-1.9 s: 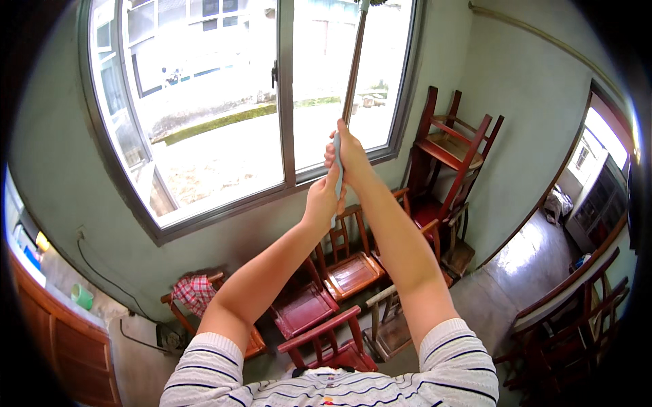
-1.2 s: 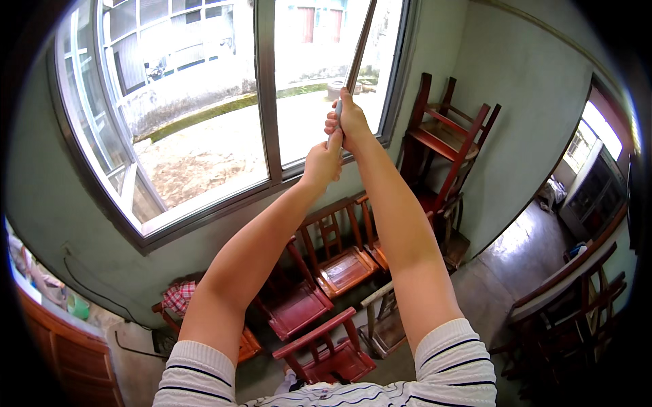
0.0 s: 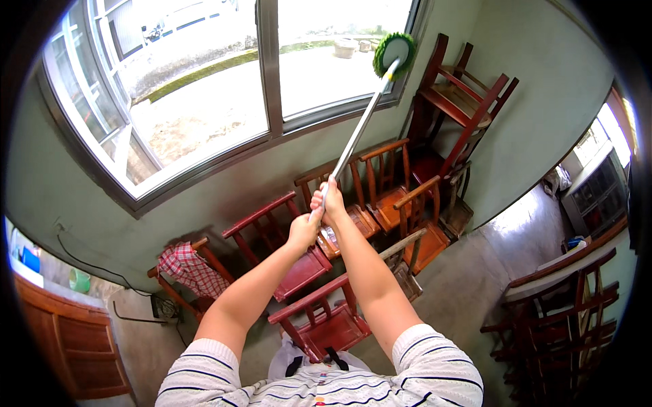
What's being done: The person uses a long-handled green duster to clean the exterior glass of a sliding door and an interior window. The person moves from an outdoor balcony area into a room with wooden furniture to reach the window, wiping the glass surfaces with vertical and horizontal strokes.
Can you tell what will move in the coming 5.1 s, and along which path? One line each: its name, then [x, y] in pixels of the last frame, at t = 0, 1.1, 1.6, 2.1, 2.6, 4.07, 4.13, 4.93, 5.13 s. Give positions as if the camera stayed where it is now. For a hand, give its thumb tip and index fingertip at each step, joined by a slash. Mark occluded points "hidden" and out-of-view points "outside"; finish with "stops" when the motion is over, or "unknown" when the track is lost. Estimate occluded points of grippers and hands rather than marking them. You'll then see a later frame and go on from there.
long-handled green duster: [359, 130] [304, 77] [311, 156] [296, 192] [261, 87] [248, 177] [244, 168] [278, 80] [294, 144]
left hand: [320, 208]/[319, 228] [280, 221]/[286, 238] [272, 272]/[275, 286] [265, 308]/[269, 320] [248, 225]/[255, 243] [251, 283]/[256, 292] [248, 274]/[254, 285] [267, 214]/[275, 224] [278, 277]/[283, 286]
right hand: [333, 174]/[324, 189] [285, 165]/[277, 189] [286, 228]/[273, 247] [276, 264]/[265, 283] [251, 159]/[243, 189] [258, 228]/[246, 251] [251, 209]/[240, 234] [267, 163]/[261, 184] [278, 237]/[272, 252]

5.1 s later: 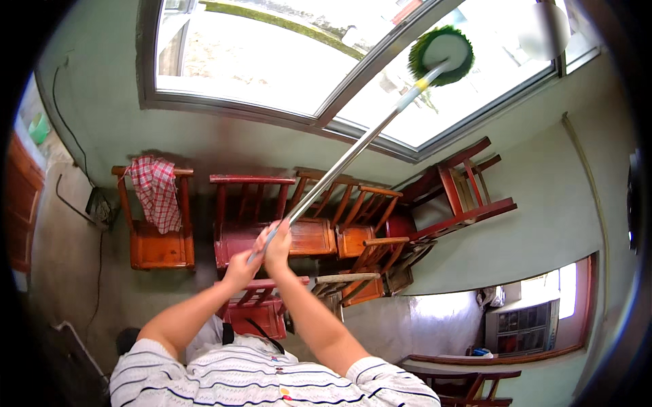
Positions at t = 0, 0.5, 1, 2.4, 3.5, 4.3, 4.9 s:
long-handled green duster: [351, 153] [326, 201] [413, 133] [352, 177] [373, 164] [384, 126] [358, 157]
left hand: [262, 255]/[259, 264] [250, 300]/[247, 312] [316, 222]/[311, 236] [259, 264]/[252, 278] [300, 210]/[289, 224] [274, 244]/[271, 259] [281, 204]/[267, 215]
right hand: [290, 220]/[271, 230] [297, 226]/[296, 232] [385, 140]/[392, 136] [319, 195]/[343, 191] [356, 165]/[375, 168] [341, 157]/[377, 146] [346, 156]/[370, 159]

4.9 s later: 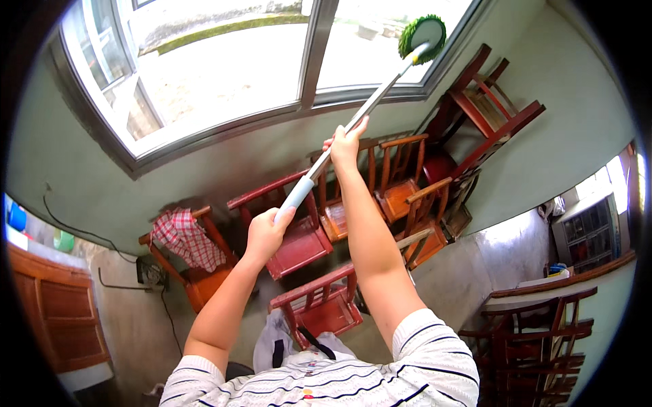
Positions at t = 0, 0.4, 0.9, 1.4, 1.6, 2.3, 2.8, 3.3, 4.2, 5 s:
long-handled green duster: [351, 124] [286, 182] [350, 157] [365, 129] [327, 132] [347, 112] [355, 99] [283, 127] [310, 87] [371, 25]
left hand: [291, 211]/[284, 226] [225, 312]/[222, 323] [290, 258]/[289, 272] [310, 198]/[302, 202] [251, 228]/[244, 230] [267, 235]/[262, 238] [281, 188]/[277, 189] [206, 272]/[202, 272] [248, 177]/[247, 174] [311, 90]/[306, 91]
right hand: [340, 128]/[367, 119] [250, 228]/[282, 208] [319, 179]/[349, 165] [345, 141]/[372, 137] [289, 161]/[325, 147] [304, 153]/[342, 134] [327, 114]/[366, 103] [230, 188]/[275, 145] [308, 95]/[352, 74] [371, 24]/[410, 21]

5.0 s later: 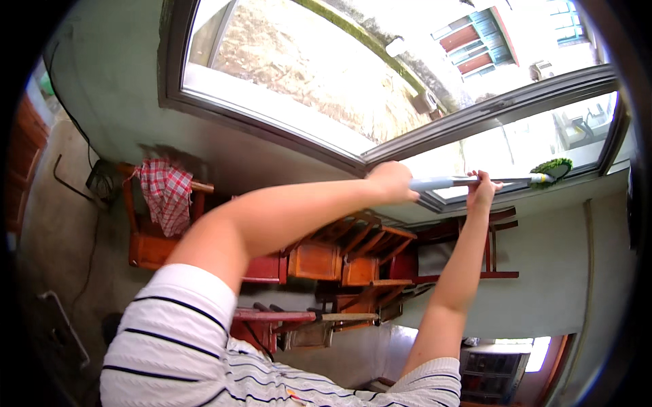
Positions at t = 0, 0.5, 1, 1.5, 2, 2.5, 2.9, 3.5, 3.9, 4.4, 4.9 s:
long-handled green duster: [484, 181] [437, 192] [482, 179] [478, 198] [374, 224] [329, 274] [303, 293] [317, 254] [545, 62] [279, 26] [235, 167]
left hand: [413, 198]/[404, 189] [311, 230]/[302, 220] [322, 252]/[315, 245] [389, 218]/[378, 209] [275, 263]/[266, 255] [217, 365]/[208, 359] [213, 390]/[206, 387] [183, 352]/[176, 345] [219, 270]/[214, 263] [178, 281]/[182, 287] [212, 334]/[217, 341]
right hand: [479, 170]/[498, 184] [407, 187]/[442, 195] [430, 187]/[475, 189] [455, 187]/[474, 195] [339, 221]/[361, 227] [267, 308]/[308, 286] [241, 338]/[241, 330] [234, 286]/[315, 261] [439, 52]/[550, 70] [167, 161]/[270, 97] [203, 270]/[236, 238]

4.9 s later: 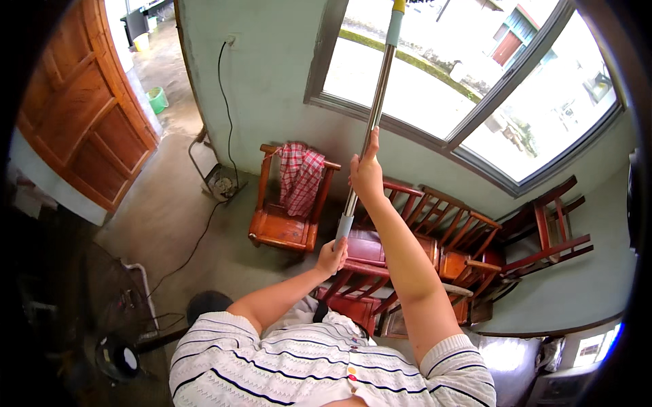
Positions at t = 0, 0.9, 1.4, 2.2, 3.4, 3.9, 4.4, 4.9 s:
long-handled green duster: [379, 97] [434, 151] [436, 146] [426, 206] [430, 214] [499, 125] [447, 143] [416, 220]
left hand: [343, 236]/[342, 252] [442, 226]/[427, 225] [437, 132]/[427, 126] [414, 187]/[412, 192] [427, 204]/[422, 208] [499, 93]/[483, 82] [452, 151]/[442, 134] [415, 224]/[409, 216]
right hand: [356, 158]/[380, 132] [438, 282]/[435, 269] [452, 287]/[452, 275] [465, 310]/[472, 302] [434, 328]/[437, 322] [469, 254]/[467, 244] [399, 261]/[400, 263] [384, 328]/[386, 329]

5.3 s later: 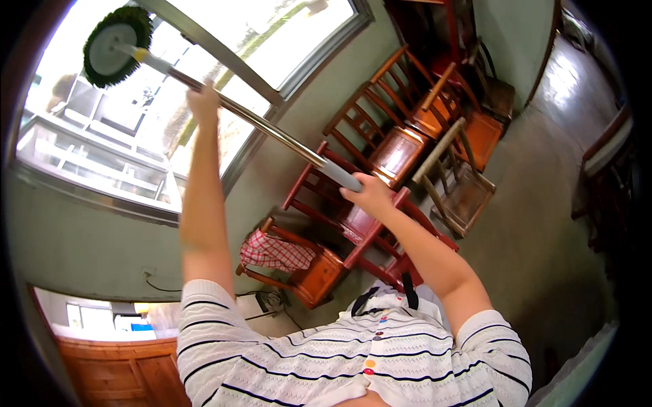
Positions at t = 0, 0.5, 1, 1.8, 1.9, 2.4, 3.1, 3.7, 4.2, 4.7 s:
long-handled green duster: [226, 103] [240, 113] [337, 186] [158, 64] [190, 86] [302, 175] [126, 107] [256, 170] [294, 192] [207, 155]
left hand: [211, 79]/[201, 91] [246, 105]/[228, 110] [343, 183]/[332, 185] [162, 49]/[151, 58] [194, 76]/[181, 82] [317, 179]/[310, 181] [118, 91]/[117, 93] [281, 179]/[286, 184] [316, 200]/[326, 207] [226, 164]/[240, 169]
right hand: [344, 191]/[349, 185] [343, 208]/[348, 204] [420, 271]/[425, 267] [265, 174]/[276, 175] [292, 192]/[301, 194] [408, 250]/[413, 247] [242, 190]/[255, 190] [365, 250]/[371, 247] [408, 272]/[415, 268] [342, 229]/[353, 228]

